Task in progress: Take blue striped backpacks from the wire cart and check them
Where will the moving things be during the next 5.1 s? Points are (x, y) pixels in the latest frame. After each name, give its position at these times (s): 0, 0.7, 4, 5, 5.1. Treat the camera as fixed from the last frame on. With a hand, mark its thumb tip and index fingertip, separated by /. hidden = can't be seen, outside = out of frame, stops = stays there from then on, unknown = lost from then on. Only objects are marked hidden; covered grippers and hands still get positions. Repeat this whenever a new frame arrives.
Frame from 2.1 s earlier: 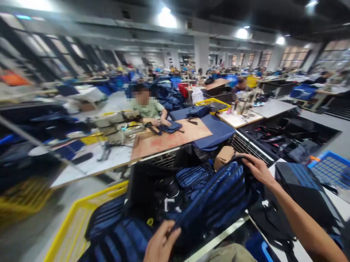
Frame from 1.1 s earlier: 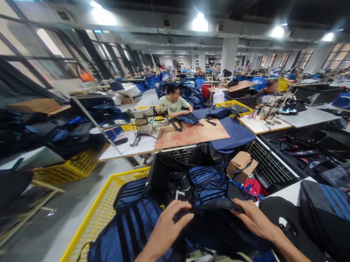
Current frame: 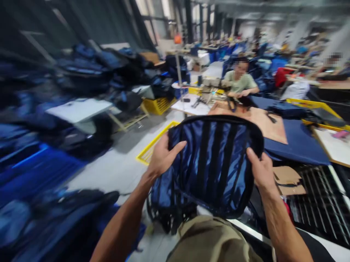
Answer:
blue striped backpack panel: (213, 167) (172, 176) hidden (180, 161) (180, 161)
blue striped backpack panel: hidden (213, 180) (246, 160) (204, 174) (208, 175)
left hand: (182, 141)/(175, 132) (177, 185)/(176, 177) unknown
right hand: (245, 150)/(241, 152) (207, 180)/(210, 182) (245, 188)/(241, 189) (349, 202)/outside (344, 203)/(347, 216)

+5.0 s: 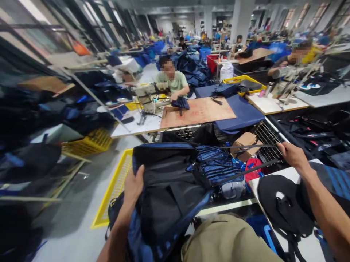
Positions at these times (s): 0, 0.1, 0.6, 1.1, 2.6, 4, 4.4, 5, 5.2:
blue striped backpack panel: (167, 200) (174, 196) (182, 191) (206, 185) (206, 173) (234, 181) (240, 181) (223, 179) (218, 186)
left hand: (143, 165)/(143, 168) (147, 166)/(148, 168) (169, 164)/(171, 164) (224, 192)/(225, 192) (178, 167)/(184, 164) (193, 190)/(195, 193) unknown
right hand: (277, 145)/(283, 152) (276, 146)/(282, 152) (227, 156)/(225, 155) (203, 173)/(205, 170) (233, 164)/(234, 166) (262, 152)/(255, 141) (274, 145)/(268, 137) (246, 185)/(238, 168) (232, 183)/(223, 168)

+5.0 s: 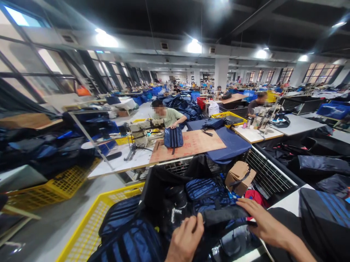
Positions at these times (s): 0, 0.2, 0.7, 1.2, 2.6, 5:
blue striped backpack panel: (221, 221) (218, 231) (203, 245) (196, 256) outside outside
left hand: (192, 228)/(202, 216) (205, 231)/(215, 221) (192, 250)/(188, 246) unknown
right hand: (248, 225)/(236, 203) (232, 225)/(220, 205) (226, 215)/(211, 206) (223, 194)/(212, 187) outside (213, 215)/(214, 217)

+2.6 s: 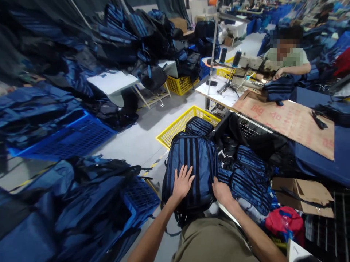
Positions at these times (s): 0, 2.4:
blue striped backpack panel: (191, 169) (205, 173)
left hand: (194, 177)/(192, 168) (254, 179)/(248, 174)
right hand: (213, 184)/(213, 179) (271, 200)/(274, 204)

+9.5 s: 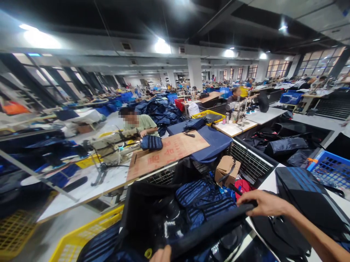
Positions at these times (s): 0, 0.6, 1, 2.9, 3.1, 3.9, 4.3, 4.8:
blue striped backpack panel: (208, 233) (214, 239) (191, 246) outside stops
blue striped backpack panel: hidden hidden hidden (181, 226) (183, 222) (188, 210) (190, 203) (193, 236)
right hand: (245, 216)/(236, 209) (215, 208)/(208, 204) (199, 206)/(195, 203) unknown

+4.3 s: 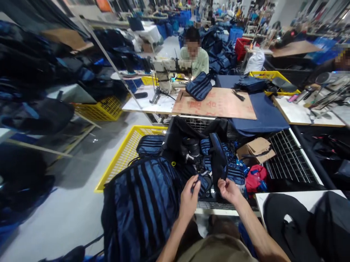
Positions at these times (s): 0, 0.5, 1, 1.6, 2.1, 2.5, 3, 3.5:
blue striped backpack panel: (218, 160) (220, 193) (234, 190) (218, 190) (234, 181) (232, 183) (222, 191) (258, 176)
left hand: (197, 182)/(197, 176) (207, 172)/(208, 176) (244, 205)/(243, 199) (204, 158)/(202, 159) (233, 202)/(235, 213) (243, 214)/(237, 218) (220, 158)/(217, 161) (148, 165)/(140, 160)
right hand: (221, 181)/(224, 179) (226, 204)/(227, 201) unknown

